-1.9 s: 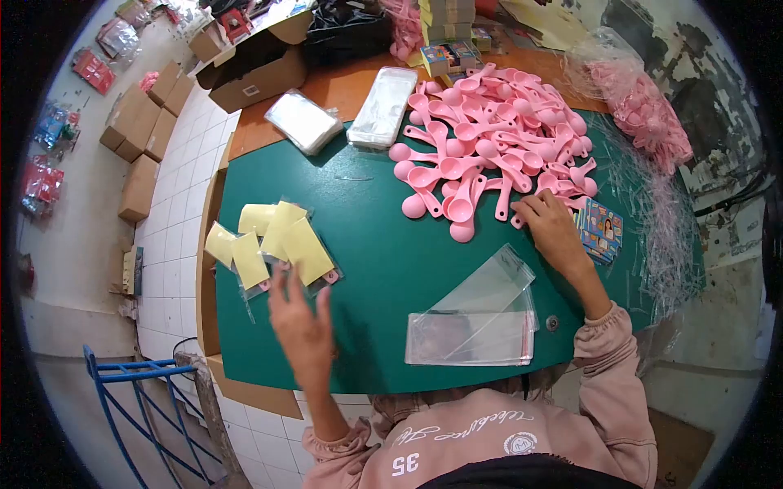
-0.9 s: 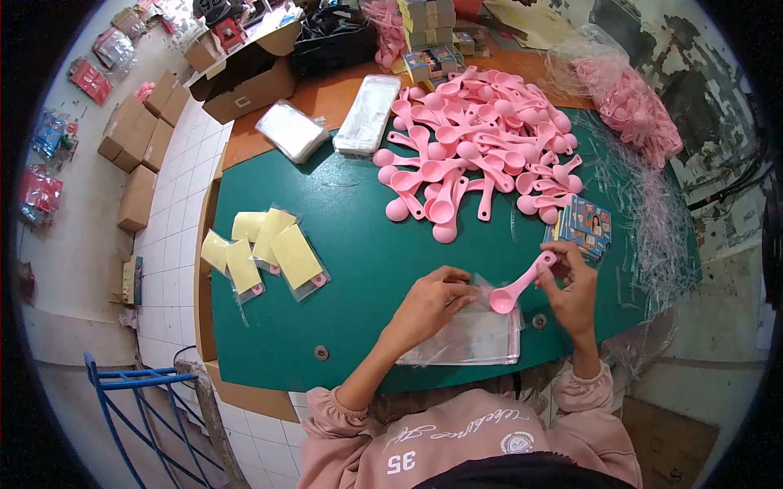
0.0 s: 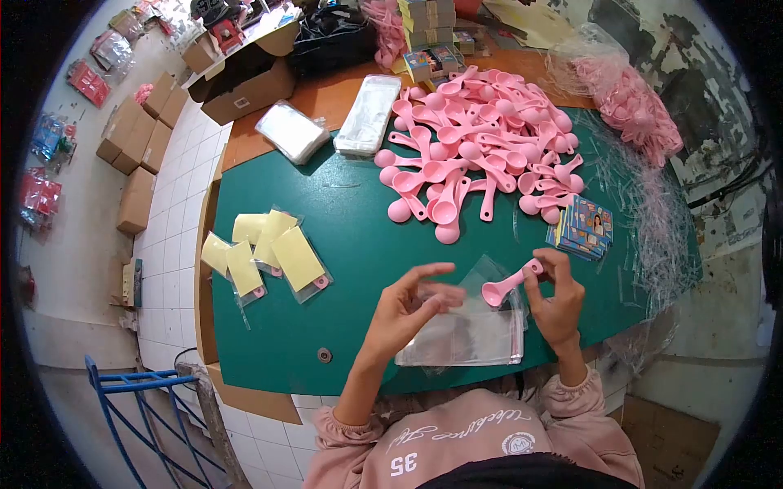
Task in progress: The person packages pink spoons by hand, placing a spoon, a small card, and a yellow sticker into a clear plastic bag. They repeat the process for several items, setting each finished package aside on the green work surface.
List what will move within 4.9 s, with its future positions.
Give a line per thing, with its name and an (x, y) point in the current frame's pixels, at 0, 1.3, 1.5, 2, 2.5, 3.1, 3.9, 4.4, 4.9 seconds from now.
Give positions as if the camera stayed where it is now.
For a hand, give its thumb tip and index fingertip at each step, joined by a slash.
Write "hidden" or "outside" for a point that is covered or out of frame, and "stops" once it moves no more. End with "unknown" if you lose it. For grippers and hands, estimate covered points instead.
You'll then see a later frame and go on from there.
pink plastic spoon: (510, 284) (428, 345) (427, 344) (434, 338) (426, 331) (445, 353) hidden hidden (447, 329)
clear plastic bag: (465, 303) (441, 323) (443, 319) (449, 321) (442, 316) (454, 341) (430, 291) (429, 310) (430, 308)
picture card with yellow back: (590, 226) (587, 226) (586, 227) (514, 260) (481, 277) (463, 330) (424, 273) (426, 297) (427, 293)
left hand: (449, 304)/(456, 275) (440, 302)/(464, 305) (439, 300)/(462, 297) (453, 297)/(471, 296) (447, 290)/(462, 290) (465, 328)/(443, 261) (420, 325)/(399, 288) (403, 359)/(398, 329) (419, 370)/(379, 331)
right hand: (528, 269)/(538, 254) (576, 229)/(572, 210) (602, 221)/(617, 211) (557, 238)/(558, 228) (517, 260)/(520, 245) (480, 318)/(479, 305) (451, 352)/(438, 321) (437, 384)/(434, 369) (435, 381)/(437, 368)

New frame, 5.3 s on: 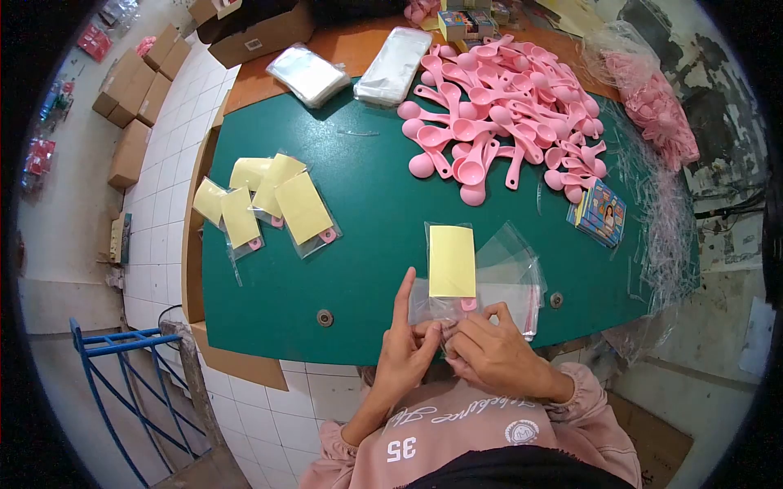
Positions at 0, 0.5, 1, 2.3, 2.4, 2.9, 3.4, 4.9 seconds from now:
pink plastic spoon: (467, 302) (464, 305) (474, 301) (481, 313) (481, 313) (339, 201) stops
clear plastic bag: (451, 276) (450, 279) (456, 274) (453, 281) (453, 281) (304, 197) stops
picture card with yellow back: (451, 260) (451, 262) (457, 258) (452, 277) (452, 278) (300, 195) stops
pink plastic spoon: hidden hidden hidden hidden hidden (519, 182) (547, 212) (457, 289)
clear plastic bag: hidden (506, 254) (506, 254) (506, 254) (506, 254) (506, 254) (494, 270) (475, 271)
left hand: (436, 329)/(409, 278) (428, 322)/(444, 305) (439, 333)/(456, 309) (451, 328)/(444, 319) (453, 327)/(445, 305) (395, 240)/(380, 215) (480, 268)/(482, 250) (482, 240)/(498, 251)
right hand: (454, 359)/(459, 352) (623, 163)/(629, 160) (480, 325)/(483, 306) (482, 305)/(482, 288) (483, 307)/(480, 284) (518, 190)/(506, 179) (575, 205)/(571, 193) (550, 298)/(491, 257)

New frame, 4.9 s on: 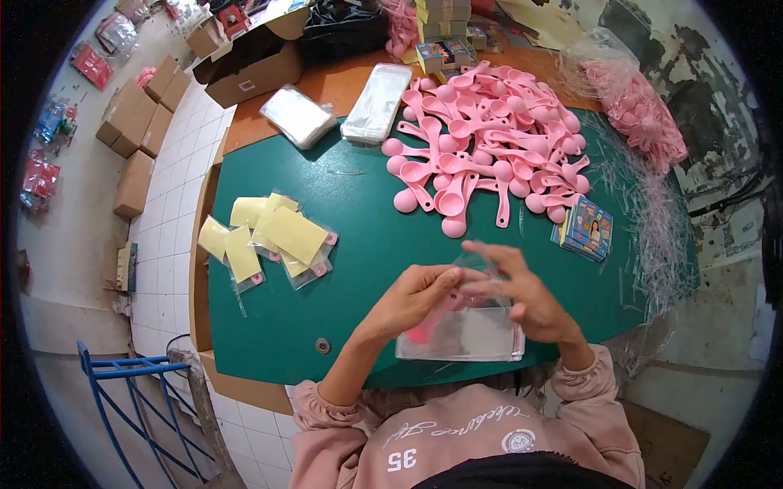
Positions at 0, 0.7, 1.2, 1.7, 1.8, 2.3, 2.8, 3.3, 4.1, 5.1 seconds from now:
pink plastic spoon: (434, 317) (435, 299) (440, 307) (447, 321) (446, 321) (462, 295) (443, 302) (444, 305) (442, 309) (446, 317)
clear plastic bag: (450, 300) (448, 282) (453, 295) (461, 311) (460, 311) (468, 282) (421, 285) stops
picture card with yellow back: (590, 227) (593, 226) (500, 258) (481, 295) (477, 299) (470, 275) (419, 267) (419, 271) (416, 274) (413, 284)
left hand: (457, 270)/(476, 278) (446, 248)/(462, 251) (464, 257)/(467, 274) (485, 285)/(480, 232) (483, 284)/(466, 225) (431, 299)/(428, 246) (416, 324)/(403, 288) (404, 345)/(399, 313) (422, 332)/(441, 322) (417, 336)/(407, 329)
right hand: (516, 322)/(465, 285) (621, 221)/(629, 213) (530, 241)/(531, 234) (492, 284)/(499, 268) (485, 289)/(499, 276) (494, 279)/(502, 274) (462, 339)/(454, 311) (427, 362)/(428, 347) (590, 225)/(595, 194) (448, 309)/(455, 307)

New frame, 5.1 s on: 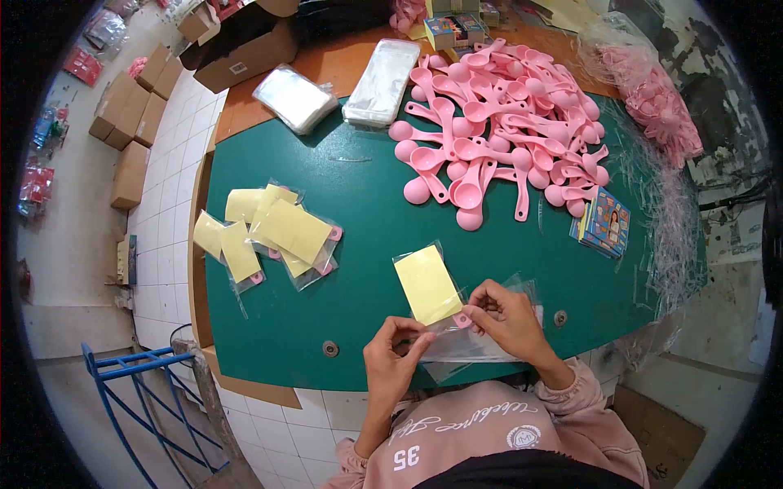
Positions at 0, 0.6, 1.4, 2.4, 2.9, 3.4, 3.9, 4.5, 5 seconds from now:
pink plastic spoon: (461, 319) (456, 322) (254, 220) hidden hidden hidden hidden hidden hidden
clear plastic bag: (431, 290) (425, 290) (243, 199) hidden hidden hidden hidden hidden hidden
picture card with yellow back: (427, 285) (422, 286) (241, 188) hidden hidden hidden hidden hidden hidden
pink plastic spoon: (522, 183) (522, 183) (522, 183) (522, 183) (522, 183) (524, 182) (556, 259) (543, 270) (547, 264)
clear plastic bag: (509, 299) (509, 299) (485, 302) (528, 303) (528, 303) (510, 310) (510, 301) (506, 302) (504, 307)
pile of yellow-backed spoon packages: (247, 231) (247, 231) (206, 224) hidden hidden hidden hidden hidden hidden
left hand: (430, 339)/(419, 331) (425, 339)/(407, 308) (261, 232)/(244, 197) (408, 307)/(396, 273) (407, 314)/(406, 287) (495, 305)/(499, 280) (489, 286)/(483, 279) (488, 282)/(481, 252) (483, 280)/(477, 246)
right hand: (464, 312)/(471, 308) (462, 315)/(456, 287) (527, 300)/(517, 290) (467, 318)/(464, 285) (670, 165)/(658, 159) (527, 210)/(530, 189) (585, 255)/(596, 234) (575, 263)/(591, 249) (575, 262)/(593, 248)

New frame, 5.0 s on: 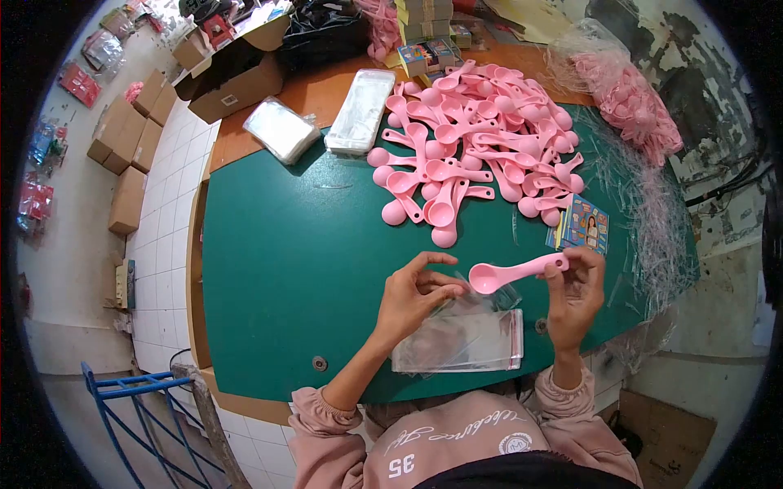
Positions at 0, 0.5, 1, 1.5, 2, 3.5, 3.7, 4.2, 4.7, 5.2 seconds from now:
pink plastic spoon: (516, 271) (504, 283) (489, 285) (475, 292) (428, 319) (457, 346) (466, 330) (460, 326) (454, 322) (446, 321)
clear plastic bag: (465, 312) (463, 311) (464, 311) (469, 300) (446, 303) (464, 343) (472, 324) (435, 306) stops
picture card with yellow back: (586, 225) (586, 225) (586, 225) (586, 225) (584, 228) (484, 319) (473, 311) (436, 283) (433, 285) (428, 282)
left hand: (457, 291)/(450, 260) (460, 300)/(461, 267) (461, 289)/(459, 288) (461, 292)/(473, 301) (448, 277)/(465, 275) (467, 329)/(462, 263) (435, 343)/(440, 275) (427, 340)/(410, 302) (422, 356)/(407, 314) (412, 342)/(414, 309)
right hand: (543, 268)/(561, 252) (536, 274)/(553, 256) (514, 272)/(525, 253) (506, 264)/(513, 253) (602, 224)/(614, 219) (498, 317)/(495, 300) (506, 305)/(505, 296) (471, 342)/(465, 314) (441, 375)/(441, 359) (524, 371)/(517, 356)

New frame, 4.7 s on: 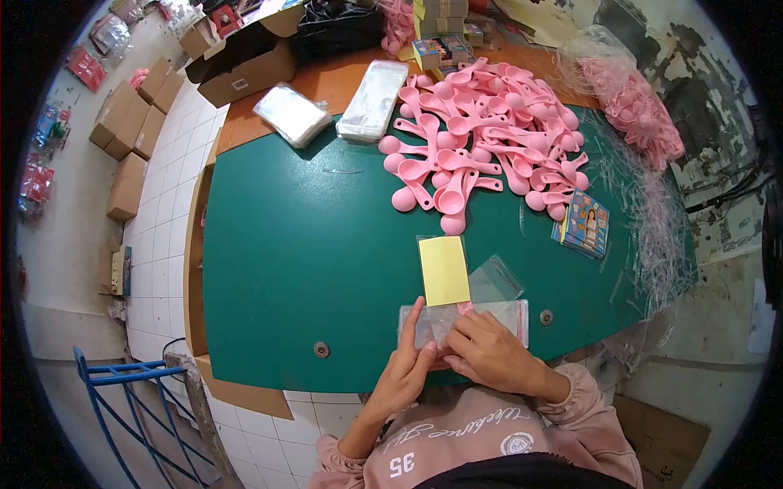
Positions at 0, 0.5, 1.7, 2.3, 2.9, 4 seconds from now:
pink plastic spoon: (465, 307) (457, 306) (476, 316) (469, 313) (274, 230) (274, 230)
clear plastic bag: (445, 287) (442, 287) (451, 287) (441, 285) (276, 226) (276, 226)
picture card with yellow back: (444, 270) (440, 267) (449, 278) (441, 278) (277, 218) (277, 218)
pink plastic spoon: hidden hidden hidden (483, 181) (478, 186) (521, 253)
clear plastic bag: (494, 281) (494, 281) (494, 281) (494, 281) (494, 281) (474, 294)
left hand: (430, 343)/(415, 300) (420, 328)/(423, 295) (444, 335)/(439, 329) (435, 329)/(431, 306) (523, 444)/(512, 431) (470, 290)/(480, 268)
right hand: (449, 363)/(450, 346) (535, 356)/(528, 341) (477, 317)/(479, 314) (471, 312)/(469, 287) (474, 207)/(462, 195) (547, 263)/(542, 248)

